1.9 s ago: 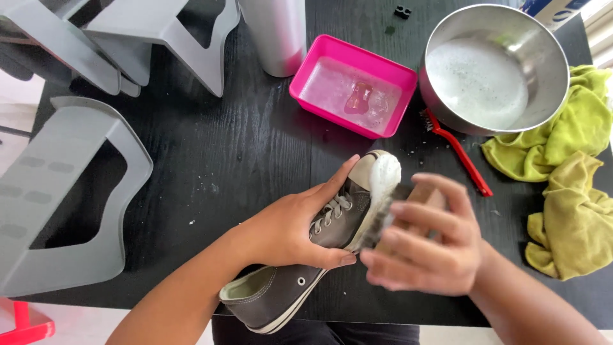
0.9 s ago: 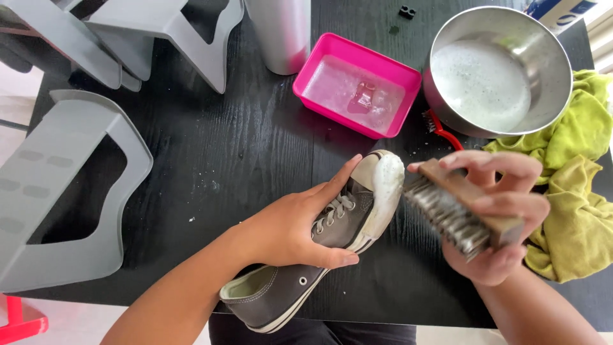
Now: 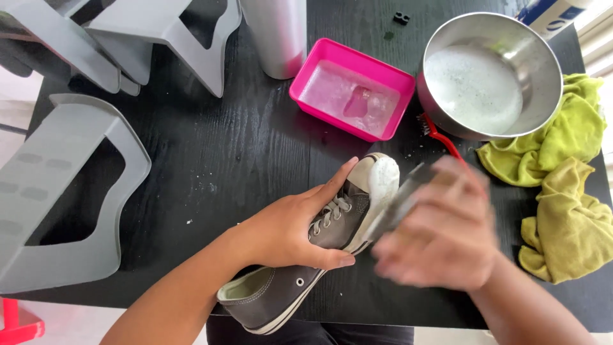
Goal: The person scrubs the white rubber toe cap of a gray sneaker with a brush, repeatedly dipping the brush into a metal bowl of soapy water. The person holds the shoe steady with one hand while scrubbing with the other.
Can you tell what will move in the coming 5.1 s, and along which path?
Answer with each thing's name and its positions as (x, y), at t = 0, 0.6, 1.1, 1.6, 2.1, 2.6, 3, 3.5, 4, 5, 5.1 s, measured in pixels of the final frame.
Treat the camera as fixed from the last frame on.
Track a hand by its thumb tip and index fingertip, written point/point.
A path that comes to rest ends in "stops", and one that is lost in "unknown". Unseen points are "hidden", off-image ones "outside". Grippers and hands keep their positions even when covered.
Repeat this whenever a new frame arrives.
wooden scrub brush: (407, 206) (434, 174) (419, 194) (405, 223) (434, 177) (432, 186) (428, 199) (403, 230) (431, 185) (414, 219) (420, 180)
right hand: (388, 259)/(393, 241) (410, 208)/(408, 192) (393, 252)/(395, 220) (377, 263)/(371, 245) (407, 220)/(416, 196) (406, 242)/(415, 195) (394, 260)/(400, 222) (378, 281)/(375, 243) (397, 228)/(404, 194) (394, 284)/(391, 250) (404, 238)/(405, 212)

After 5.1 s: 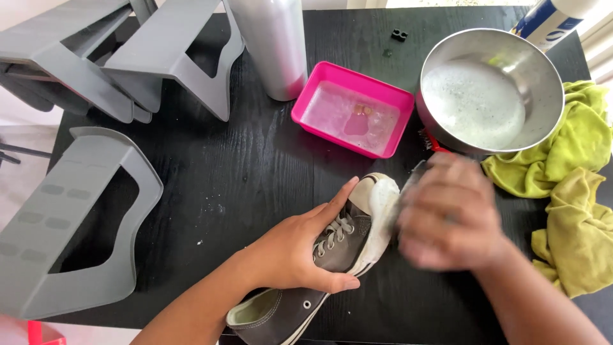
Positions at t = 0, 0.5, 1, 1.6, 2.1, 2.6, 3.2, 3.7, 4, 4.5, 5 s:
wooden scrub brush: (418, 199) (435, 201) (405, 234) (409, 220) (413, 217) (423, 205) (404, 236) (413, 204) (408, 238) (430, 190) (423, 209)
right hand: (404, 257)/(404, 231) (410, 238)/(414, 223) (387, 272)/(380, 255) (397, 268)/(393, 246) (391, 264)/(387, 245) (393, 251)/(393, 233) (390, 284)/(385, 270) (389, 236)/(404, 230) (386, 270)/(388, 264) (409, 227)/(410, 205) (400, 265)/(402, 243)

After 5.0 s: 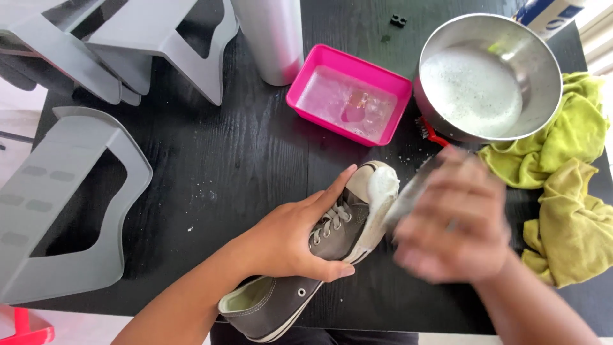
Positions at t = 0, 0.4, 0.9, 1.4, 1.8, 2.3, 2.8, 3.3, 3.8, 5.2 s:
wooden scrub brush: (421, 194) (415, 200) (404, 219) (425, 170) (428, 173) (440, 174) (421, 212) (430, 183) (446, 169) (409, 199)
right hand: (397, 250)/(399, 228) (395, 246)/(401, 227) (379, 276)/(380, 244) (417, 199)/(424, 178) (417, 204)/(418, 181) (415, 221)/(429, 193) (395, 257)/(403, 232) (404, 212)/(416, 203) (419, 186)/(431, 162) (381, 258)/(404, 218)

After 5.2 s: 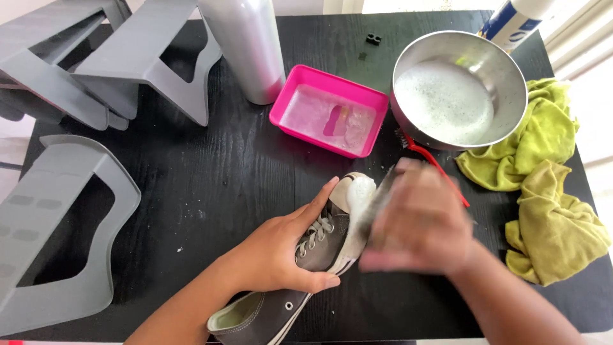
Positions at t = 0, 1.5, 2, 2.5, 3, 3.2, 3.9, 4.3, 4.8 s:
wooden scrub brush: (386, 209) (393, 192) (416, 187) (382, 233) (401, 190) (377, 244) (412, 191) (405, 210) (383, 238)
right hand: (364, 269)/(382, 228) (371, 258)/(393, 224) (386, 245)/(412, 203) (363, 297)/(373, 254) (375, 245)/(397, 212) (357, 301)/(369, 260) (383, 241)/(407, 199) (386, 270)/(404, 224) (357, 307)/(364, 267)

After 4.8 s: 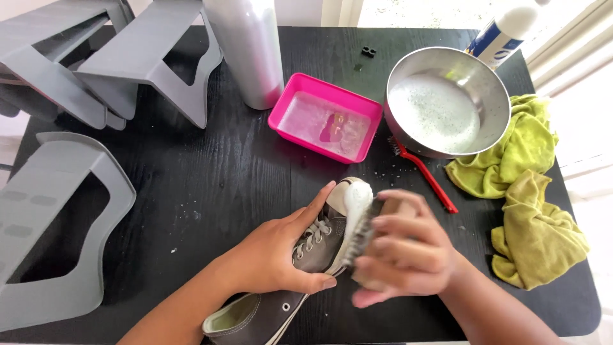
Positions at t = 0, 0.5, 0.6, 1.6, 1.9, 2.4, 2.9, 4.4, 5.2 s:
wooden scrub brush: (378, 240) (398, 195) (407, 194) (376, 232) (380, 224) (378, 224) (399, 197) (390, 201) (381, 207)
right hand: (352, 307)/(360, 266) (372, 243)/(392, 215) (380, 242)/(400, 202) (350, 286)/(360, 255) (361, 275)/(384, 235) (358, 282)/(365, 235) (369, 243)/(383, 201) (365, 259)/(375, 223) (359, 259)/(373, 226)

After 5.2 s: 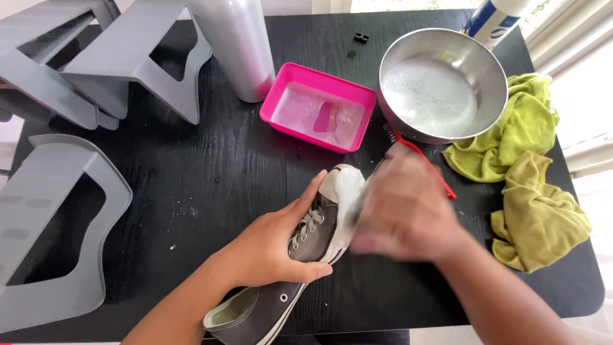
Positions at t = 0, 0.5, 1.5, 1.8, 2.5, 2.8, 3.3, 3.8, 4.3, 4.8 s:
wooden scrub brush: (374, 196) (396, 176) (379, 196) (377, 200) (395, 176) (390, 177) (393, 177) (388, 194) (374, 203) (381, 185)
right hand: (353, 249)/(366, 215) (370, 216)/(394, 172) (362, 246)/(372, 198) (362, 253)/(370, 213) (366, 221)/(385, 179) (364, 213)/(379, 175) (371, 217)/(387, 177) (370, 242)/(380, 194) (357, 250)/(367, 206) (360, 218)/(372, 180)

